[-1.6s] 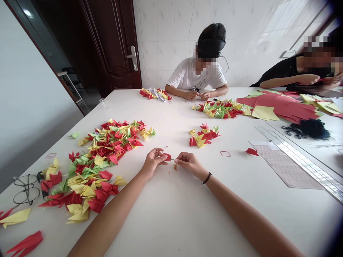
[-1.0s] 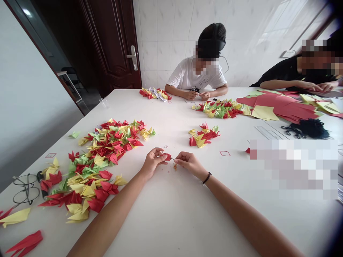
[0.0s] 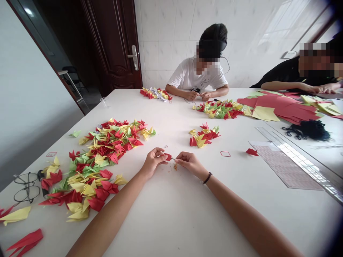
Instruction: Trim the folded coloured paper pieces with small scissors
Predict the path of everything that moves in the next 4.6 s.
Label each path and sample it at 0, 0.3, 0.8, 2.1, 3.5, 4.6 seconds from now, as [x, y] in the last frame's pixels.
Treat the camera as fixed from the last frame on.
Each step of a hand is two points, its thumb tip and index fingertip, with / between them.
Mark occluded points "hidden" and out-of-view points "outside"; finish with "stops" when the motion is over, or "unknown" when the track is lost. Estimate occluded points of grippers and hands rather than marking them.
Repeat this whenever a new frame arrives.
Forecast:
left hand: [168, 156]/[164, 151] [168, 156]/[164, 151] [172, 159]/[168, 153] [172, 159]/[171, 159] [174, 162]/[169, 165] [176, 161]/[172, 162]

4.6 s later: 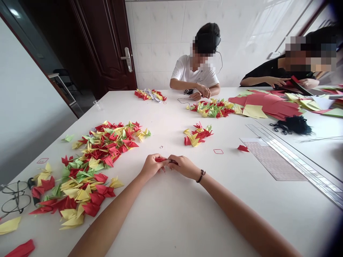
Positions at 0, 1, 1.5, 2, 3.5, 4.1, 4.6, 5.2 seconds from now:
small scissors: [173, 161] [173, 158] [173, 160] [174, 160] [174, 161] [196, 144] [187, 152] [187, 152]
left hand: [170, 161]/[167, 163] [162, 155]/[162, 154] [164, 156]/[164, 156] [165, 157]/[164, 156] [169, 163]/[166, 153] [166, 159]/[162, 149] [153, 167]/[158, 163] [153, 168]/[158, 169]
right hand: [170, 164]/[169, 166] [169, 158]/[166, 158] [170, 160]/[167, 162] [170, 160]/[168, 163] [168, 161]/[168, 160] [188, 144]/[196, 136] [187, 155]/[181, 153] [187, 154]/[182, 152]

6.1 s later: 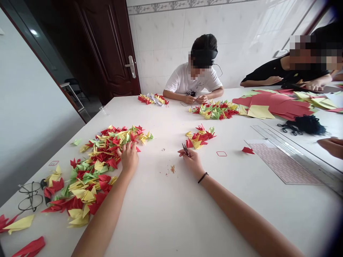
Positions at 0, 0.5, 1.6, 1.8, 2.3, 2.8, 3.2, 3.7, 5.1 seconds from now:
small scissors: [186, 150] [185, 151] [179, 156] [176, 157] [174, 161] [174, 161] [175, 163] [172, 160] [177, 162]
red folded paper piece: hidden [128, 145] [167, 157] [161, 154] [162, 156] [163, 157] [160, 158] [158, 156] [170, 168]
left hand: [133, 150]/[137, 142] [128, 143]/[130, 135] [168, 159]/[168, 157] [163, 155]/[163, 155] [164, 157]/[165, 155] [164, 157]/[165, 156] [169, 162]/[163, 161] [166, 157]/[163, 156] [171, 166]/[171, 165]
right hand: [185, 156]/[178, 153] [184, 157]/[178, 154] [172, 158]/[173, 160] [174, 156]/[174, 160] [171, 161]/[175, 166] [171, 160]/[176, 166] [170, 163]/[175, 167] [171, 159]/[174, 164] [171, 162]/[173, 168]

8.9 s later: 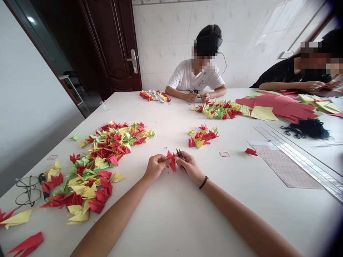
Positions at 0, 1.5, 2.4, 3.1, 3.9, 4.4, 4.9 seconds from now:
red folded paper piece: [171, 161] [169, 162] [170, 161] [169, 160] [165, 158] [165, 156] [165, 155]
left hand: [172, 160]/[169, 163] [170, 162]/[169, 162] [170, 163]/[169, 162] [170, 159]/[167, 161] [167, 157]/[167, 155] stops

